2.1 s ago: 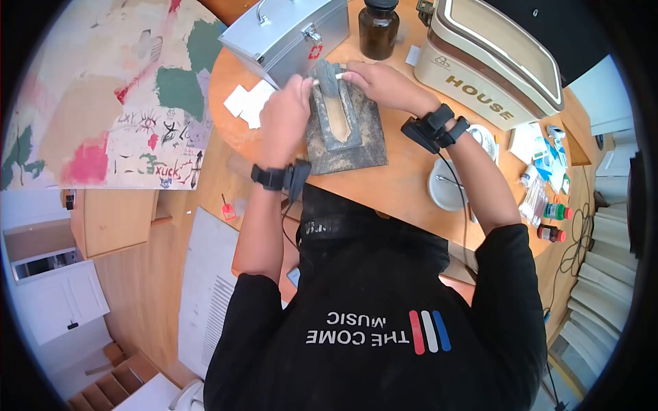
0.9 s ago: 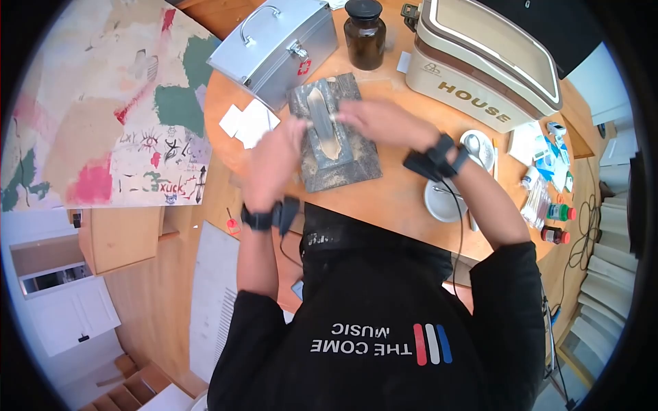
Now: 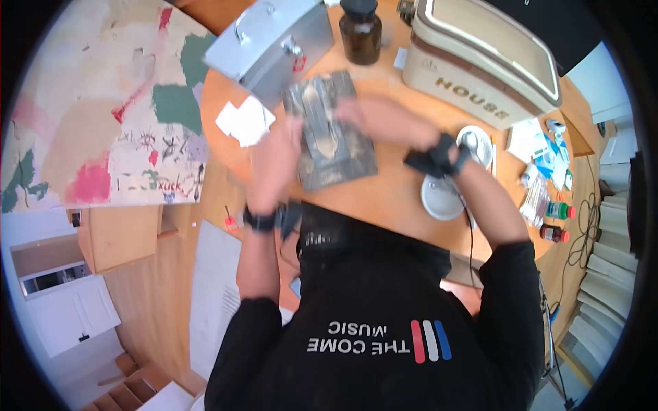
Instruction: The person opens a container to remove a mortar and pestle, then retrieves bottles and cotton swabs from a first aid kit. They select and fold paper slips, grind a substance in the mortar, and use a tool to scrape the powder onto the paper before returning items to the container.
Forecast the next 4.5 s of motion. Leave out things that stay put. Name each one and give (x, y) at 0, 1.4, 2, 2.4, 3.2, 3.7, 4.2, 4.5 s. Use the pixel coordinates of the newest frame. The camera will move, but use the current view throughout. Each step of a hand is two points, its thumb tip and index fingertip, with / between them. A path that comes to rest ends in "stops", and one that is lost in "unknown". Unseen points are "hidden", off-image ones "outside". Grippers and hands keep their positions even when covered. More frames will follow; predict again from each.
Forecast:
grey grinding wheel with wooden axle: (318, 119) (319, 123) (308, 93) (308, 95) (312, 94) (318, 124) (320, 134) (318, 128)
left hand: (300, 116)/(293, 124) (296, 126)/(296, 139) (289, 108)/(285, 116) (285, 102)/(280, 114) (292, 99)/(283, 112) (297, 127)/(293, 145) (297, 142)/(293, 157) (304, 129)/(297, 141)
right hand: (336, 109)/(345, 111) (333, 114)/(350, 116) (325, 98)/(338, 100) (321, 97)/(334, 97) (327, 93)/(340, 91) (334, 116)/(347, 119) (333, 131)/(352, 136) (334, 123)/(342, 119)

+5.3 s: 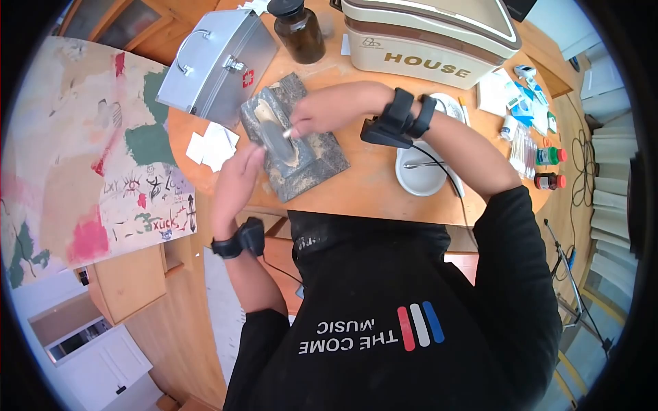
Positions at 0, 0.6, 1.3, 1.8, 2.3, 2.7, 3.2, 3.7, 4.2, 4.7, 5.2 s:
grey grinding wheel with wooden axle: (276, 141) (260, 112) (294, 91) (375, 114) (352, 107) (354, 124) stops
thin metal spatula: (423, 164) (423, 164) (423, 164) (424, 164) (430, 161) (342, 113) (280, 144) (270, 134) (262, 117) (283, 146) (290, 161)
left hand: (258, 150)/(256, 164) (251, 131)/(249, 142) (323, 98)/(302, 101) (384, 124)/(363, 120) (367, 107)/(357, 104) (318, 134)/(307, 113) (227, 161)/(218, 154) (224, 165)/(220, 161) stops
right hand: (287, 136)/(311, 127) (276, 112)/(297, 106) (327, 97)/(328, 80) (449, 166)/(457, 160) (447, 167)/(455, 168) (366, 121)/(363, 115) (300, 153)/(294, 151) (289, 135)/(281, 135) (278, 119)/(270, 119) (306, 155)/(293, 152) (312, 171)/(305, 169)

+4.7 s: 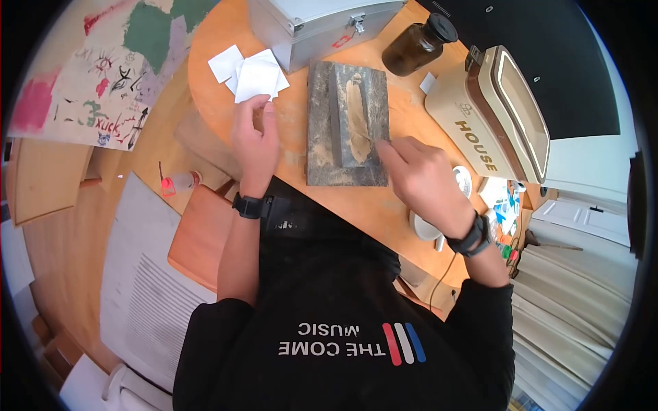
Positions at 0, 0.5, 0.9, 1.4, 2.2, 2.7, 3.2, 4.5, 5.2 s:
grey grinding wheel with wooden axle: (408, 154) (408, 154) (408, 154) (408, 154) (408, 154) (408, 154) (422, 156) (368, 135) (367, 132)
thin metal spatula: (368, 139) (371, 157) (359, 148) (357, 116) (469, 196) (448, 208) (429, 218) stops
left hand: (269, 106)/(266, 100) (270, 107)/(267, 99) (272, 106)/(270, 100) (272, 107)/(268, 100) (273, 101)/(265, 92) (399, 147)/(405, 137) (409, 153)/(405, 144) (337, 131)/(326, 129) (344, 128)/(333, 130)
right hand: (398, 167)/(394, 158) (399, 185)/(403, 182) (385, 176)/(384, 171) (383, 144)/(384, 144) (478, 219)/(478, 217) (452, 209)/(456, 208) (432, 164)/(426, 165) (386, 132)/(390, 128) (385, 140)/(388, 136)

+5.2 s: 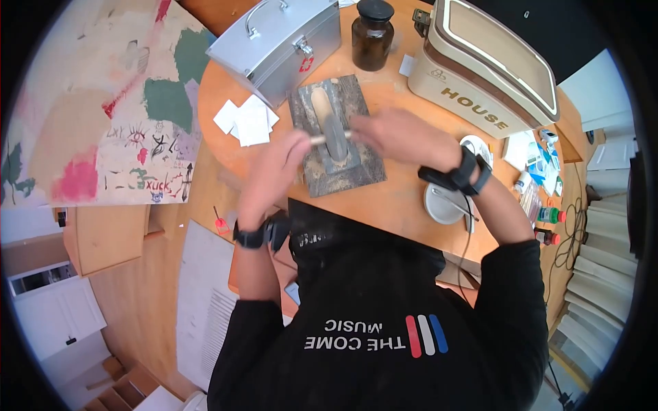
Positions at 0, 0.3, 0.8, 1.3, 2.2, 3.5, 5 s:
grey grinding wheel with wooden axle: (335, 137) (323, 109) (334, 143) (390, 91) hidden (425, 121) (425, 121)
thin metal spatula: (450, 201) (450, 201) (450, 201) (450, 201) (466, 196) (336, 118) (335, 121)
small white paper envelope: (254, 120) (254, 120) (254, 120) (254, 120) (254, 120) (254, 118) (273, 145)
left hand: (307, 142)/(304, 146) (302, 117)/(293, 122) (307, 144)/(304, 150) (423, 110)/(390, 103) (432, 126)/(427, 112) (271, 130)/(224, 116) (247, 155)/(276, 138)
right hand: (357, 138)/(362, 133) (348, 114)/(352, 109) (359, 142)/(365, 139) (431, 113)/(444, 110) (485, 219)/(485, 217) (355, 145)/(342, 130) (344, 133)/(327, 119)

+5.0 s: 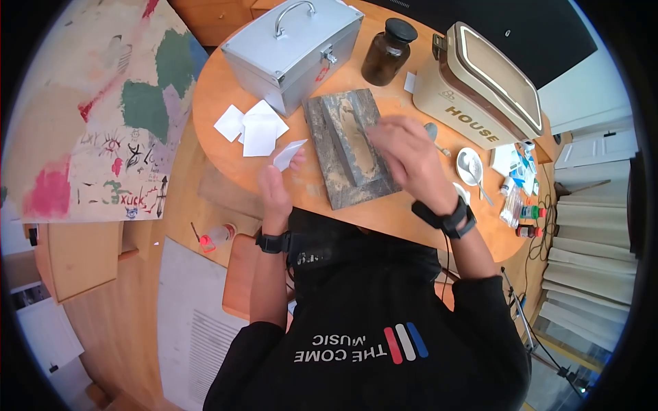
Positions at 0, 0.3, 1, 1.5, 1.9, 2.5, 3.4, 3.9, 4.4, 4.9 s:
thin metal spatula: (362, 134) (363, 139) (332, 201) (368, 112) (357, 134) (362, 158) (353, 160) (368, 143) (396, 154) (383, 166)
small white paper envelope: (289, 155) (289, 162) (326, 211) (285, 164) (292, 155) (296, 155) (292, 162) (305, 161) (362, 158) (361, 168)
left hand: (270, 165)/(296, 148) (265, 164)/(301, 147) (318, 215)/(345, 194) (312, 179)/(298, 153) (317, 166)/(289, 139) (319, 167)/(291, 141) (320, 163)/(293, 140) (326, 177)/(300, 145) (360, 182)/(337, 138) (361, 186)/(331, 145)
right hand: (383, 146)/(374, 133) (382, 164)/(374, 151) (351, 202)/(340, 204) (393, 129)/(383, 117) (389, 157)/(375, 143) (394, 182)/(381, 169) (398, 173)/(379, 160) (390, 151)/(382, 145) (412, 159)/(401, 156) (395, 181)/(392, 164)

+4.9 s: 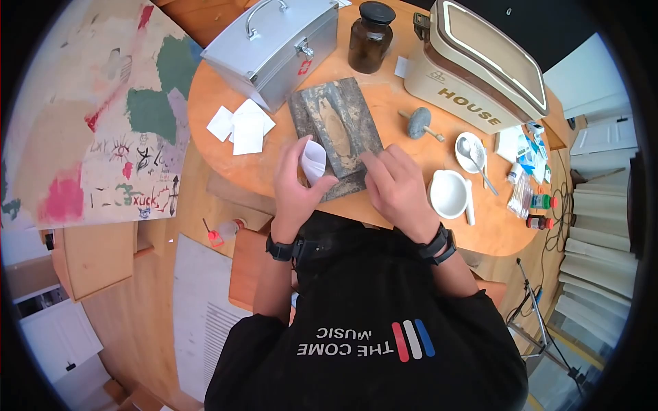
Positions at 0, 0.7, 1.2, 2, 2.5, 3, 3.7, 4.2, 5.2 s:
thin metal spatula: (355, 157) (361, 152) (346, 164) (368, 182) (373, 156) (344, 138) (302, 160) (320, 189) (349, 138)
small white paper envelope: (314, 161) (323, 155) (323, 152) (278, 158) stops
small white paper envelope: (248, 134) (248, 134) (248, 134) (248, 134) (247, 133) (239, 137) (280, 181) (305, 213) (288, 182)
left hand: (341, 178)/(309, 138) (341, 175)/(313, 133) (339, 175)/(312, 132) (282, 160)/(281, 147) (248, 140)/(226, 137) (234, 143)/(226, 133) (236, 178)/(304, 156) (295, 202)/(331, 187) (309, 191)/(295, 170)
right hand: (375, 171)/(367, 154) (381, 164)/(368, 160) (361, 178)/(355, 164) (383, 185)/(378, 171) (385, 170)/(381, 156) (363, 156)/(353, 144) (338, 164)/(327, 158) (342, 170)/(337, 172) (371, 153)/(360, 138)

